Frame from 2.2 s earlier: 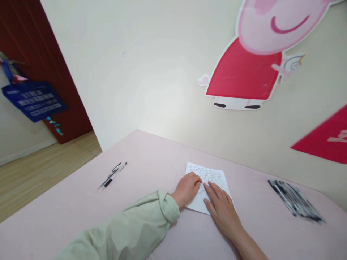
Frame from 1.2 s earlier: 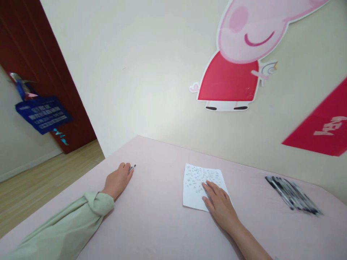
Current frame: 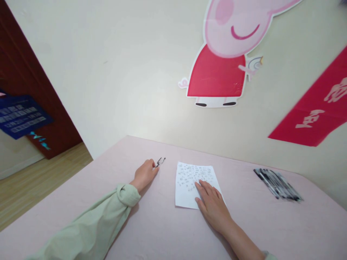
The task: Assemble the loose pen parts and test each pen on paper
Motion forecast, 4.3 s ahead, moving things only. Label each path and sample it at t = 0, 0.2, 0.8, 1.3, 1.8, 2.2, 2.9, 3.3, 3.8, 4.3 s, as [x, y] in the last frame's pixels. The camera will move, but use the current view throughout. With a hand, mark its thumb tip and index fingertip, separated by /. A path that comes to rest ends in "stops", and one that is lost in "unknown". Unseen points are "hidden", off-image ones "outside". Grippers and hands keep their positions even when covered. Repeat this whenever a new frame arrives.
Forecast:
thin black ink refill: hidden hidden hidden hidden hidden [197, 196] [199, 192] [199, 191] [199, 191] [203, 184]
small metal pen tip cone: hidden hidden hidden hidden hidden hidden hidden [174, 167] [180, 174] [187, 182]
left hand: [157, 168]/[154, 168] [157, 171]/[154, 171] [155, 169]/[153, 172] [154, 171]/[153, 172] [155, 169]/[155, 171] [193, 201]/[193, 199] [154, 165]/[154, 166] [165, 171]/[167, 173] [177, 165]/[177, 167] [185, 183]/[186, 183]

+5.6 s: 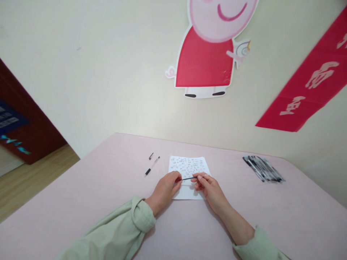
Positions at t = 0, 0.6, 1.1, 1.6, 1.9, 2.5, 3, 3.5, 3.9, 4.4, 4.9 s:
clear pen barrel with black grip: [152, 166] [152, 166] [152, 166] [152, 166] [152, 166] [160, 162] [192, 179] [213, 168] [213, 168] [212, 168] [194, 175]
thin black ink refill: [190, 178] [190, 179] [188, 179] [188, 180] [161, 164] [164, 162] [196, 185] [179, 170] [180, 170] [181, 171] [190, 176]
left hand: [180, 182]/[181, 183] [180, 180]/[182, 181] [181, 181]/[182, 183] [181, 183]/[182, 184] [156, 169]/[157, 169] [158, 167]/[160, 169] [189, 186]/[191, 188] [173, 172]/[174, 173] [174, 173]/[175, 174] [174, 173]/[176, 174] [182, 179]/[183, 178]
right hand: [197, 176]/[194, 177] [198, 176]/[194, 177] [196, 176]/[191, 180] [193, 179]/[188, 182] [193, 180]/[188, 178] [192, 180]/[189, 181] [198, 175]/[199, 178] [220, 168]/[221, 171] [220, 167]/[221, 170] [220, 167]/[221, 170] [203, 174]/[203, 173]

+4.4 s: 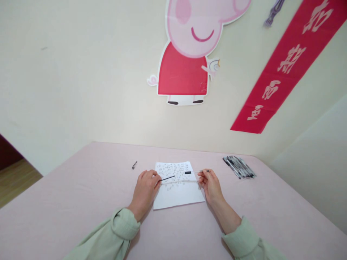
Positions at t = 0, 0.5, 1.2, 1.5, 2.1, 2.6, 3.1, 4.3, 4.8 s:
clear pen barrel with black grip: [196, 172] [179, 181] [179, 183] [179, 183] [178, 184] [179, 184] [180, 184] [180, 185] [186, 176]
thin black ink refill: [167, 178] [176, 182] hidden hidden hidden hidden hidden hidden hidden
small metal pen tip cone: hidden [165, 185] hidden hidden hidden hidden hidden hidden [173, 178]
left hand: [160, 181]/[162, 182] [167, 187]/[168, 185] [168, 188]/[166, 189] [168, 188]/[166, 190] [167, 188]/[165, 190] [167, 188]/[166, 191] [170, 188]/[167, 191] [170, 190]/[167, 193] [145, 168]/[145, 164]
right hand: [203, 170]/[204, 173] [188, 179]/[188, 178] [189, 177]/[192, 189] [186, 181]/[187, 180] [187, 180]/[189, 184] [186, 180]/[190, 188] [190, 175]/[191, 188] [190, 176]/[194, 191] [195, 176]/[193, 174]

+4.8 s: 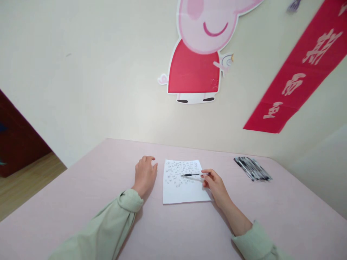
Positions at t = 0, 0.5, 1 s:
clear pen barrel with black grip: [195, 174] [194, 176] [205, 174]
pen cap with black clip: [149, 162] [153, 163] [187, 197]
small metal pen tip cone: [182, 176] [183, 175] [199, 166]
left hand: [155, 164]/[155, 160] [153, 164]/[153, 164] [185, 200]/[187, 199]
right hand: [205, 174]/[202, 173] [195, 182]/[190, 176] [203, 176]/[199, 167]

